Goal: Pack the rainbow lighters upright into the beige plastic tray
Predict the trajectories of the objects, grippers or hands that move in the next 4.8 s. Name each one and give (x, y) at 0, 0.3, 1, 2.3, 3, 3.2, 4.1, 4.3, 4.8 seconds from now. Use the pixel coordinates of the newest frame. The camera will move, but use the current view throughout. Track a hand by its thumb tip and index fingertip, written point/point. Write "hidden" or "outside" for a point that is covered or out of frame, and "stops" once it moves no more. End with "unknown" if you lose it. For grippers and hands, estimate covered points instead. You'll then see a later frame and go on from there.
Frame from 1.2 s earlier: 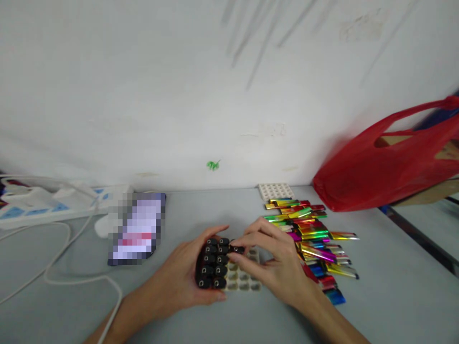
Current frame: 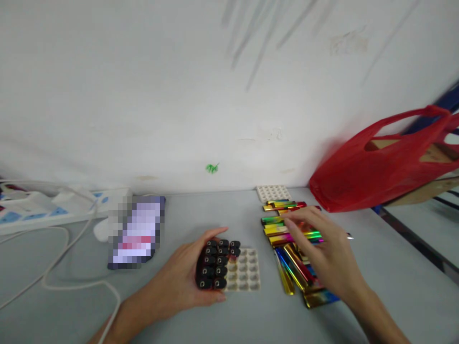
silver-gold lighter: (337, 235) (337, 235) (349, 214) (269, 235) (269, 234) (263, 230) (232, 258) (233, 257) (236, 262)
right hand: (289, 225)/(284, 224) (339, 233)/(337, 230) (352, 207)/(343, 210) (263, 218)/(275, 246) (264, 217)/(275, 246) (264, 211)/(257, 228) (225, 262)/(218, 252) (225, 263)/(219, 253) (232, 268)/(227, 267)

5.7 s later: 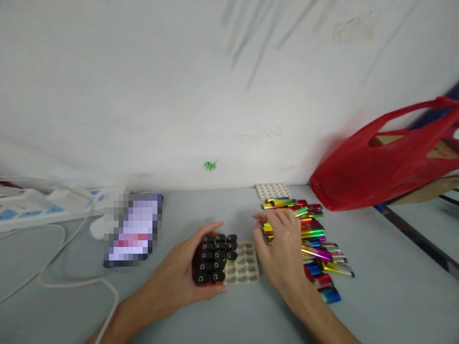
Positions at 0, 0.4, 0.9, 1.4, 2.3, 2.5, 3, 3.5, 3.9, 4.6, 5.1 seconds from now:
green-gold lighter: (264, 221) (258, 223) (252, 226) (261, 224) (272, 228) (272, 227) (271, 228) stops
left hand: (224, 289)/(224, 226) (222, 289)/(223, 226) (222, 288)/(224, 226) (223, 288)/(224, 227) (223, 288)/(223, 226) (223, 288)/(224, 225) (224, 289)/(225, 225) (213, 299)/(231, 248) (217, 314)/(243, 258) (215, 308)/(244, 259) (217, 299)/(235, 243)
right hand: (260, 225)/(253, 220) (260, 229)/(252, 217) (255, 229)/(241, 222) (251, 223)/(243, 211) (271, 216)/(278, 241) (272, 213)/(279, 239) (271, 211)/(278, 240) (270, 211)/(278, 240) (270, 211)/(277, 241) (268, 218)/(276, 241) (269, 211)/(273, 238)

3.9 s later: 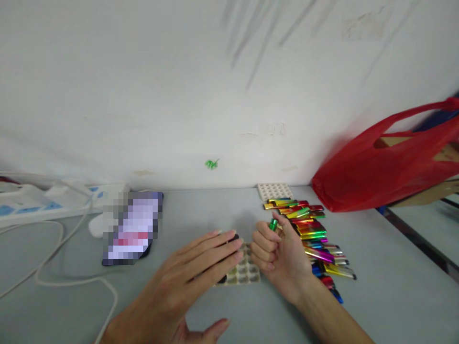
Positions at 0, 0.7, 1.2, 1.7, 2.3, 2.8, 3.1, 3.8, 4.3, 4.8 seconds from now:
green-gold lighter: (273, 228) (272, 228) (270, 227) (253, 240) (236, 259) (235, 263) (234, 265) stops
red-gold lighter: (276, 204) (276, 204) (276, 204) (276, 204) (276, 204) (276, 204) (276, 204) (274, 205) (245, 218) (248, 234)
left hand: (217, 316)/(244, 260) (215, 309)/(246, 260) (218, 300)/(236, 244) (224, 280)/(217, 217) stops
right hand: (272, 211)/(279, 242) (270, 219)/(277, 242) (272, 211)/(275, 239) (257, 221)/(242, 235) (225, 272)/(217, 252) (227, 272)/(224, 262) (227, 274)/(225, 265) (251, 226)/(257, 207) (249, 231)/(239, 217) (247, 232)/(241, 229)

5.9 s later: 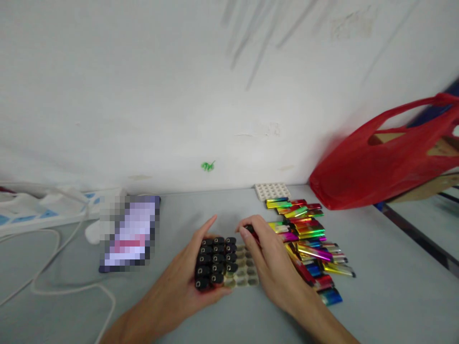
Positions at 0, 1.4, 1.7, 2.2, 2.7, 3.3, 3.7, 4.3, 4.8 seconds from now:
green-gold lighter: (232, 269) (232, 269) (232, 269) (232, 269) (232, 269) (230, 260) stops
red-gold lighter: (251, 231) (263, 235) (262, 236) (261, 234) (263, 233) (239, 267) (232, 272) (230, 273) (232, 270)
right hand: (243, 231)/(238, 237) (258, 218)/(269, 251) (254, 229)/(267, 251) (261, 215)/(266, 250) (257, 219)/(267, 248) (235, 258)/(231, 255) (226, 285)/(224, 273) (227, 288)/(222, 276) (263, 229)/(261, 217)

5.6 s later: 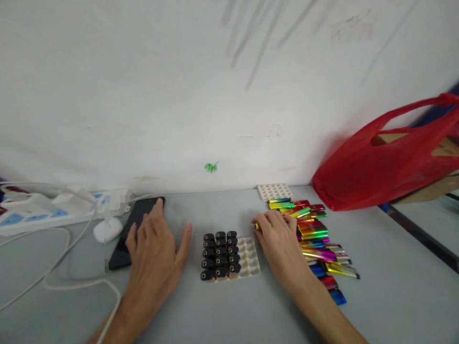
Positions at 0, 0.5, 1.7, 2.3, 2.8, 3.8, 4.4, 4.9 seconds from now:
green-gold lighter: (299, 213) (299, 213) (291, 210) (266, 211) (269, 218) (272, 230) (271, 230) (267, 228)
left hand: (187, 223)/(162, 202) (192, 262)/(210, 220) (229, 285)/(219, 221) (229, 285)/(219, 221) (229, 284)/(219, 219) (229, 278)/(219, 219) stops
right hand: (259, 227)/(252, 227) (253, 227)/(250, 225) (281, 207)/(281, 210) (271, 204)/(267, 208) (271, 209)/(266, 216) (268, 212)/(278, 245) (271, 209)/(278, 246) (266, 210)/(264, 237)

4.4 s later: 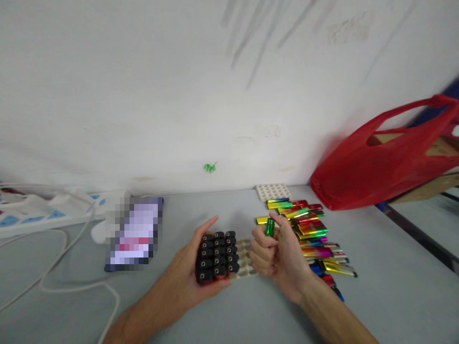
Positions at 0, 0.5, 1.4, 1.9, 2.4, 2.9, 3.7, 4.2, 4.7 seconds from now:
green-gold lighter: (270, 229) (266, 227) (241, 234) stops
silver-gold lighter: (269, 220) (269, 220) (269, 220) (269, 220) (269, 220) (269, 220) (258, 222) (251, 218) (254, 223)
right hand: (269, 209)/(277, 246) (264, 209)/(263, 237) (243, 232)/(237, 223) (241, 233)/(234, 233) (247, 228)/(237, 229) (267, 222)/(265, 208) (252, 223)/(254, 219) (255, 217)/(251, 205) (257, 221)/(249, 206)

